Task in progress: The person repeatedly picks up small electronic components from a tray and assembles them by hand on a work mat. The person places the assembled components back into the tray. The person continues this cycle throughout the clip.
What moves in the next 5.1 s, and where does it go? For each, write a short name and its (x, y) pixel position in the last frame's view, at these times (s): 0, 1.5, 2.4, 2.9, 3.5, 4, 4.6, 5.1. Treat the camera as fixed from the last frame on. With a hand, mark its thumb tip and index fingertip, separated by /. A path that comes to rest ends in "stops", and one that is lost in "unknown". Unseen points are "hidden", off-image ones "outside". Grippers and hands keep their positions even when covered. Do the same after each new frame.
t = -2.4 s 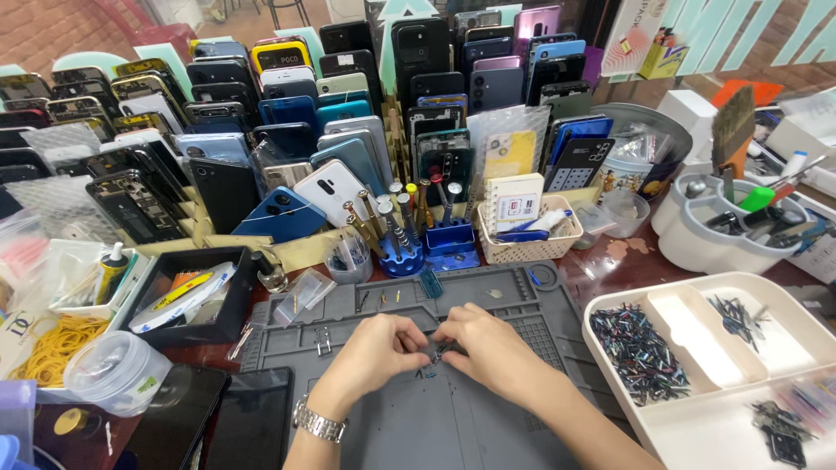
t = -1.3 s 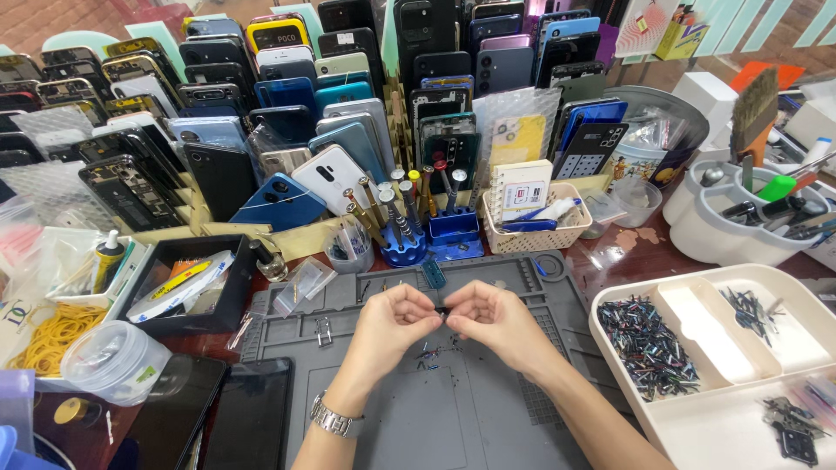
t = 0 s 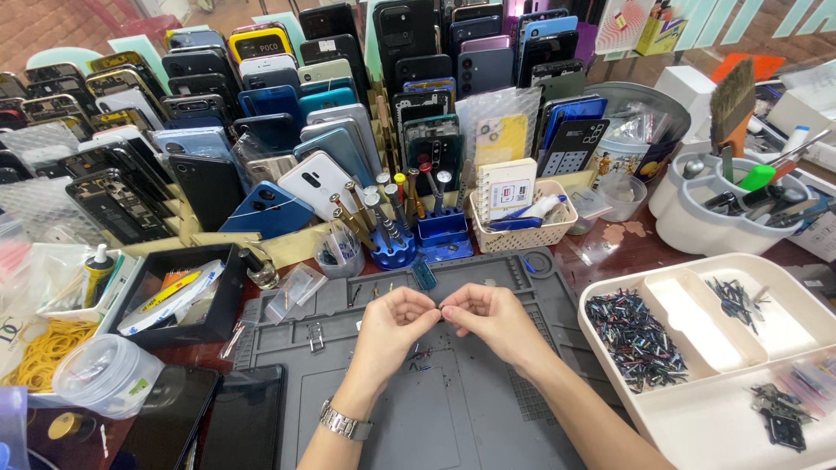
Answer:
small dark phone side buttons (first pinch): (438, 308) (653, 323) hidden hidden hidden hidden hidden hidden
left hand: (438, 313)/(433, 311) (640, 339)/(635, 320) (361, 292)/(370, 290) (357, 295)/(366, 295) (419, 340)/(419, 334) (419, 332)/(416, 330) (346, 286)/(357, 284) (385, 295)/(395, 296)
right hand: (447, 312)/(444, 314) (666, 328)/(669, 311) (440, 342)/(442, 335) (351, 372)/(361, 361) (463, 344)/(461, 335) (477, 364)/(485, 359) (366, 370)/(366, 355) (450, 337)/(452, 329)

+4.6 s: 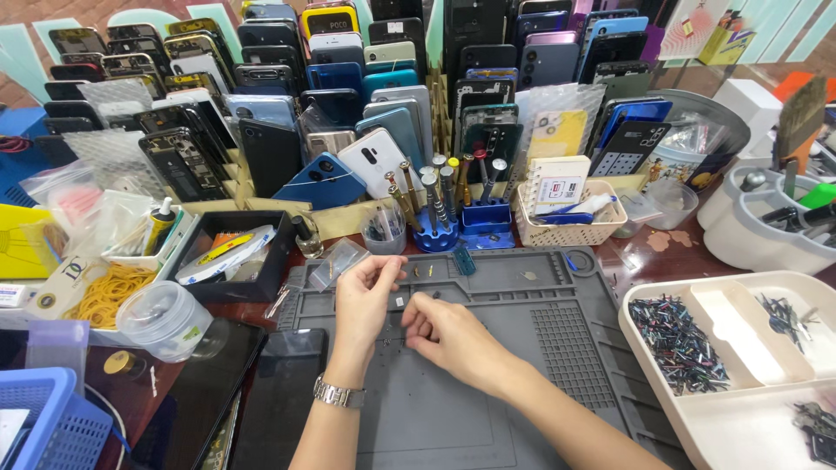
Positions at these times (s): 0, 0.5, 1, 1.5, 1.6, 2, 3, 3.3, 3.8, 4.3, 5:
small dark phone side buttons (second pinch): hidden hidden (459, 332) (461, 335) (462, 327) (465, 307) (485, 317) (532, 296) (715, 333) hidden hidden
left hand: (397, 260)/(405, 259) (433, 273)/(441, 275) (445, 327)/(443, 320) (455, 339)/(450, 334) (455, 336)/(448, 334) (462, 309)/(460, 304) (477, 327)/(468, 325) (528, 292)/(523, 293) (705, 338)/(703, 328) (543, 305)/(535, 299) (457, 335)/(447, 330)
right hand: (411, 341)/(412, 326) (494, 320)/(495, 313) (475, 327)/(482, 321) (473, 336)/(478, 328) (479, 321)/(484, 316) (470, 318)/(465, 302) (493, 317)/(496, 314) (539, 307)/(541, 302) (731, 341)/(733, 340) (568, 336)/(572, 320) (471, 325)/(478, 321)

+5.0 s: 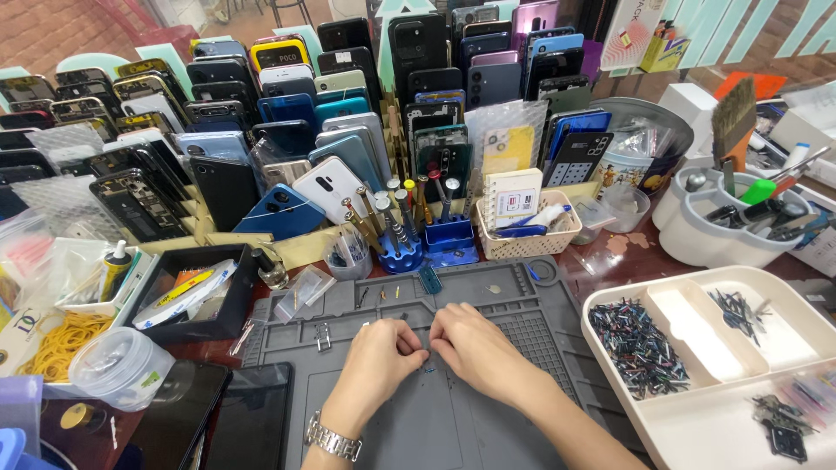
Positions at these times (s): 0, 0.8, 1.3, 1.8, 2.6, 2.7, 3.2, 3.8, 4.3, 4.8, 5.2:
small dark phone side buttons (third pinch): hidden (431, 314) (439, 318) (446, 314) (450, 305) (464, 299) (643, 314) hidden hidden hidden hidden
left hand: (425, 357)/(415, 353) (425, 312)/(430, 313) (431, 327)/(430, 318) (416, 334)/(425, 329) (450, 303)/(450, 305) (461, 296)/(462, 299) (644, 318)/(639, 315) (562, 326)/(554, 312) (409, 365)/(401, 355) (410, 370)/(403, 359) (413, 370)/(404, 364)
right hand: (437, 346)/(444, 341) (434, 314)/(430, 317) (448, 319)/(451, 323) (453, 311)/(453, 316) (456, 304)/(453, 311) (469, 296)/(468, 304) (649, 323)/(648, 327) (629, 333)/(637, 315) (435, 363)/(433, 357) (430, 368)/(432, 360) (440, 354)/(446, 346)

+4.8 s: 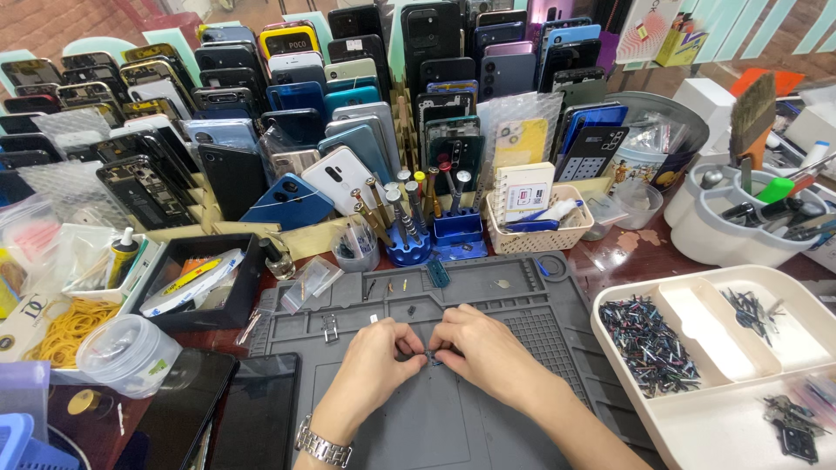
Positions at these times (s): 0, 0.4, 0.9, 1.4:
tiny blue phone side button: (430, 355) (435, 350) (437, 350) (429, 335)
left hand: (421, 363)/(414, 352) (424, 363)/(415, 357) (426, 364)/(416, 361) (422, 331)/(416, 321)
right hand: (442, 362)/(444, 353) (452, 348)/(459, 340) (452, 357)/(453, 346) (437, 345)/(438, 338)

